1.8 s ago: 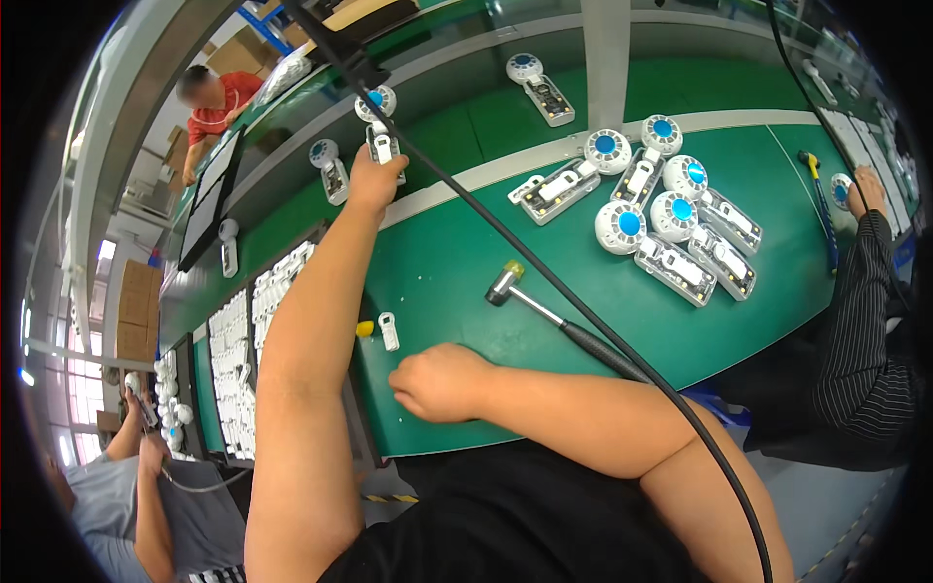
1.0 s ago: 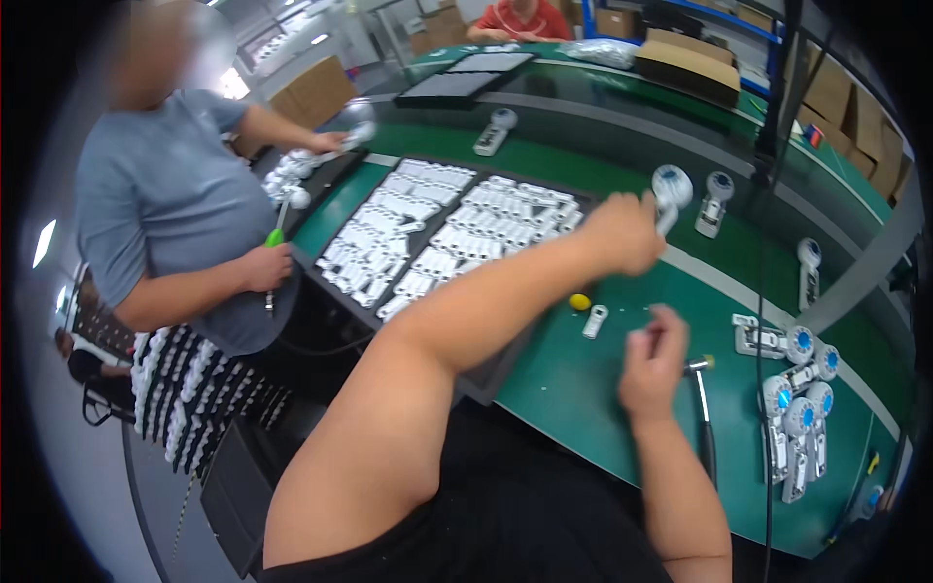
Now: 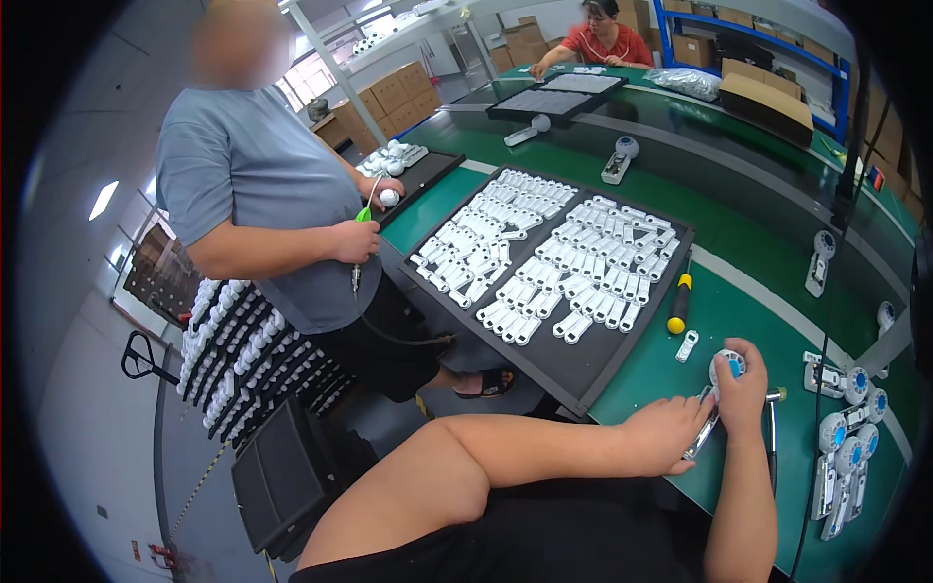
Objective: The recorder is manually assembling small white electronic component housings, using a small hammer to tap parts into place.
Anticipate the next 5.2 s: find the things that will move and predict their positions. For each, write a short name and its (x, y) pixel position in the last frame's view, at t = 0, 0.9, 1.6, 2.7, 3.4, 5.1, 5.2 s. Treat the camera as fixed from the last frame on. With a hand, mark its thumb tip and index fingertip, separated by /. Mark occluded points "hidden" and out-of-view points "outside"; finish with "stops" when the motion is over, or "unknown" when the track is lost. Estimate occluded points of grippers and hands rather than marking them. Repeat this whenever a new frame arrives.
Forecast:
white handheld fan with blue center: (714, 396) (713, 395) (716, 395) (715, 385) (710, 382) (706, 373) (702, 373)
small white plastic cover: hidden hidden hidden hidden (588, 326) (764, 386) (763, 383)
left hand: (685, 462)/(707, 397) (554, 322)/(550, 291) (575, 349)/(570, 330) (586, 334)/(576, 332) (583, 328)/(577, 325) (677, 438)/(700, 383) (675, 429)/(695, 375)
right hand: (720, 362)/(727, 351) (727, 354)/(737, 339) (731, 353)/(742, 336) (728, 340)/(741, 326) (729, 336)/(742, 323) (781, 420)/(776, 383) (780, 413)/(773, 377)

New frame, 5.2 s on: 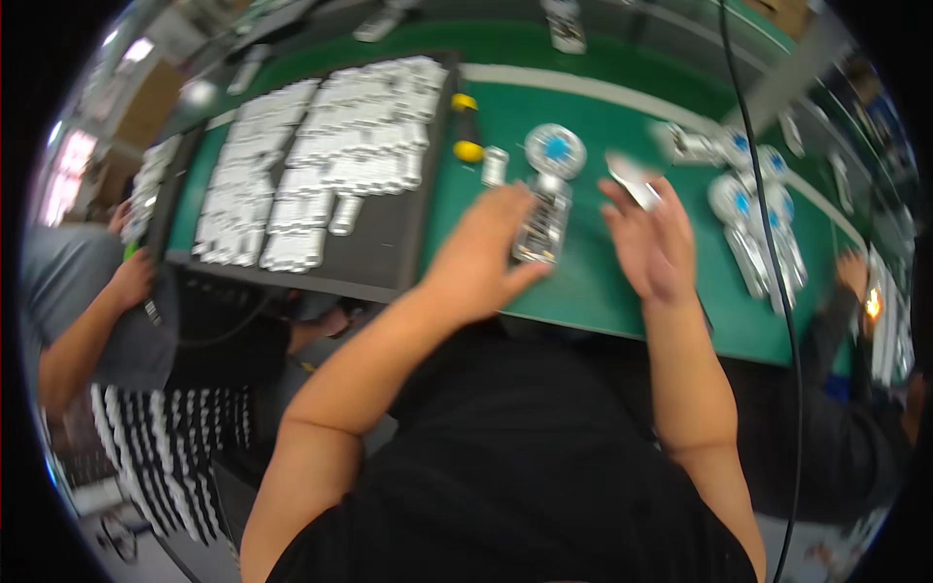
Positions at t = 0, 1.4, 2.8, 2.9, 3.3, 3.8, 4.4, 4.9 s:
white handheld fan with blue center: (548, 195) (571, 202) (542, 184) (545, 185) (561, 197) (555, 193) (572, 203) (571, 203)
small hammer with black handle: (674, 249) (674, 249) (674, 249) (674, 249) (658, 242) (648, 261) (618, 243) (615, 255)
small white plastic cover: (634, 184) (567, 228) hidden hidden (549, 213) (547, 214) (569, 227) (568, 226)
left hand: (549, 269)/(544, 201) (572, 271)/(559, 186) (516, 259)/(528, 214) (516, 259)/(530, 213) (537, 260)/(553, 227) (519, 260)/(542, 237) (550, 277)/(572, 244) (547, 276)/(572, 248)
right hand: (671, 212)/(644, 174) (567, 252)/(574, 216) (534, 233)/(540, 218) (540, 229)/(548, 209) (630, 247)/(647, 238) (628, 283)/(626, 255) (628, 293)/(615, 233) (634, 297)/(622, 244)

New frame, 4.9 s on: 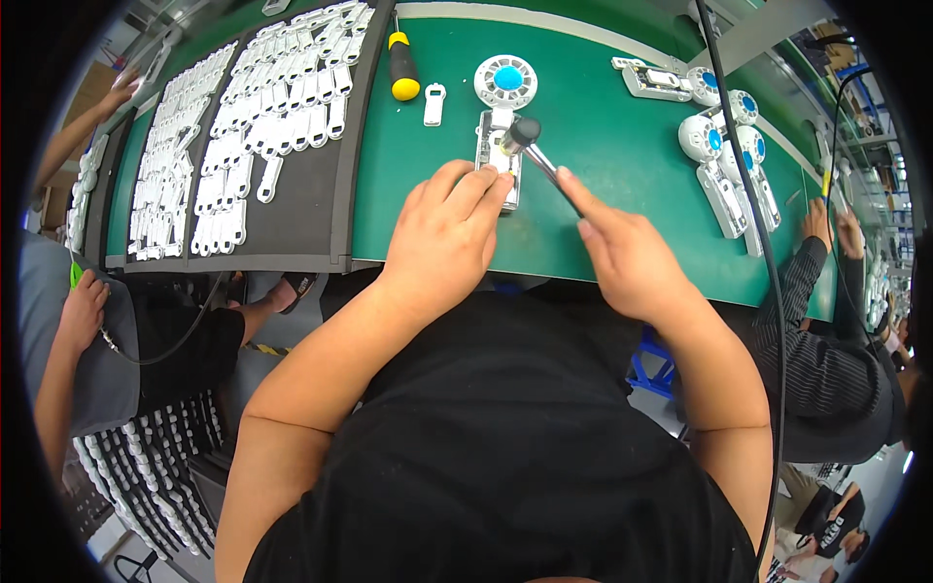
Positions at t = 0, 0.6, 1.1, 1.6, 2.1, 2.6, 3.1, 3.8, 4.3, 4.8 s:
white handheld fan with blue center: (501, 131) (508, 131) (504, 122) (478, 143) (503, 118) (526, 140) (575, 110) (606, 112) outside outside
small hammer with black handle: (561, 184) (631, 163) (645, 166) stops
small white plastic cover: (500, 157) (512, 153) (496, 145) (452, 209) (523, 152) (547, 208) (627, 179) (667, 179) outside outside
left hand: (482, 217)/(508, 181) (502, 215)/(496, 163) (517, 216)/(510, 161) (514, 212)/(506, 159) (496, 203)/(488, 150) (507, 224)/(486, 143) (505, 195)/(468, 115) (507, 186)/(473, 108) (472, 23)/outside outside
right hand: (588, 230)/(567, 171) (637, 200)/(627, 149) (515, 99)/(512, 58) (502, 99)/(503, 56) (466, 89)/(476, 46) (505, 102)/(516, 57) (506, 75)/(530, 35) (510, 61)/(539, 30) (471, 96)/(462, 82) (448, 137)/(451, 136)

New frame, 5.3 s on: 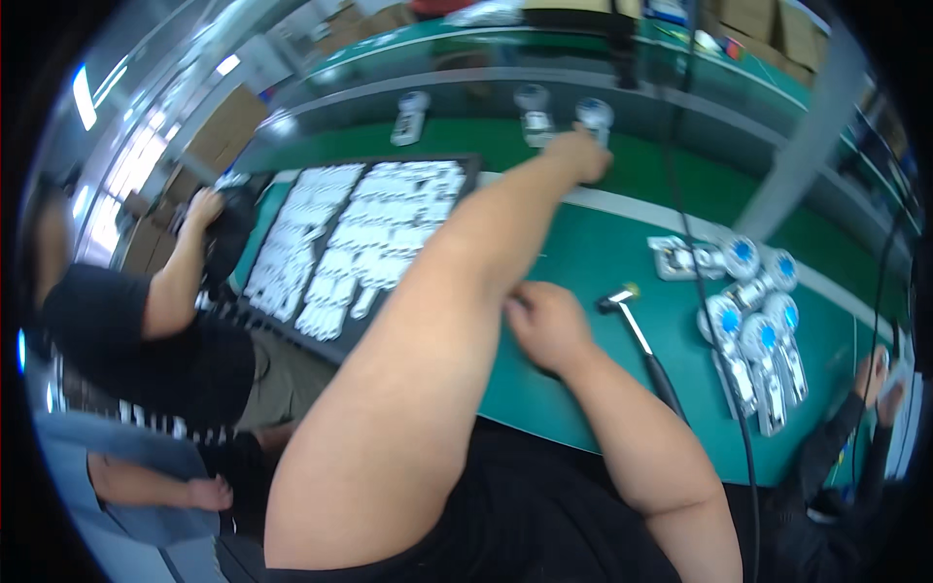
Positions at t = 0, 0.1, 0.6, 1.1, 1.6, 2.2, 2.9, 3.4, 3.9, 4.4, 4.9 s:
white handheld fan with blue center: (592, 131) (619, 151) (585, 311) (575, 326) (542, 333) (552, 320) stops
small hammer with black handle: (647, 354) (647, 354) (647, 354) (647, 354) (647, 354) (647, 354) (647, 354) (647, 354) (647, 354) (662, 356) (586, 376)
small white plastic cover: (363, 302) (363, 302) (363, 302) (380, 291) (432, 317) (578, 348) (565, 353) (534, 345) stops
left hand: (605, 155)/(579, 126) (613, 175)/(597, 149) (556, 387)/(547, 326) (411, 297)/(399, 281) (436, 321)/(430, 305) (540, 375)/(546, 318) (551, 380)/(557, 323) (553, 379)/(550, 297) (553, 377)/(551, 300) (536, 403)/(553, 359) (535, 402)/(553, 361)
right hand: (514, 302)/(514, 294) (560, 281)/(559, 265) (567, 278)/(574, 252) (559, 283)/(566, 259) (524, 321)/(533, 294) (590, 359)/(606, 330) (570, 374)/(591, 342) (549, 362)/(561, 328) (554, 359)/(562, 333) (653, 359)/(671, 339) (589, 391)/(591, 361)

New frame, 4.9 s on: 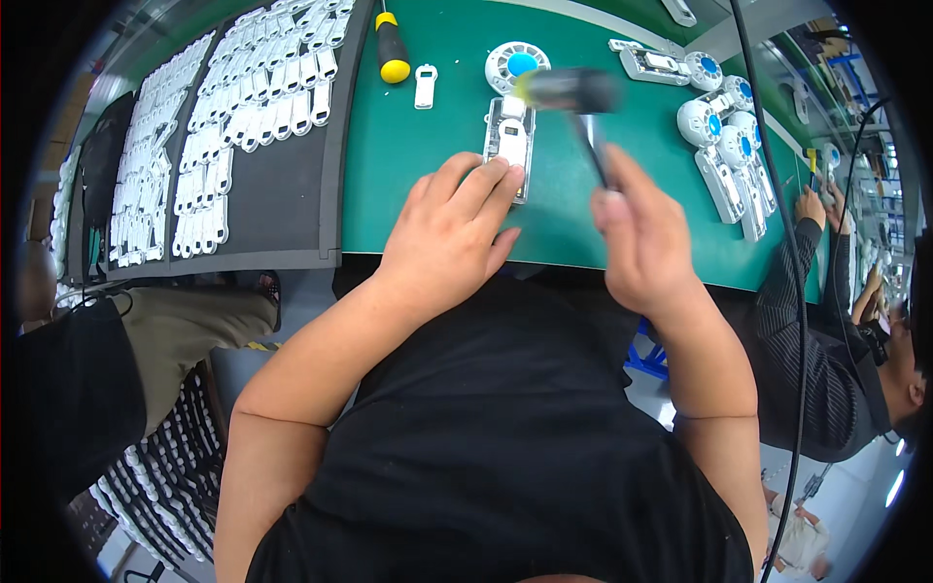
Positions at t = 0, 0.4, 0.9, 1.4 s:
white handheld fan with blue center: (512, 122) (511, 124) (506, 122) (485, 125)
small hammer with black handle: (602, 172) (633, 179) (639, 167) (627, 180)
small white plastic cover: (512, 147) (511, 149) (501, 148) (473, 151)
left hand: (501, 233)/(517, 173) (499, 232)/(518, 173) (494, 208)/(487, 153) (462, 204)/(464, 147)
right hand: (590, 196)/(579, 159) (613, 201)/(604, 151) (627, 178)/(610, 154) (607, 175)/(588, 156)

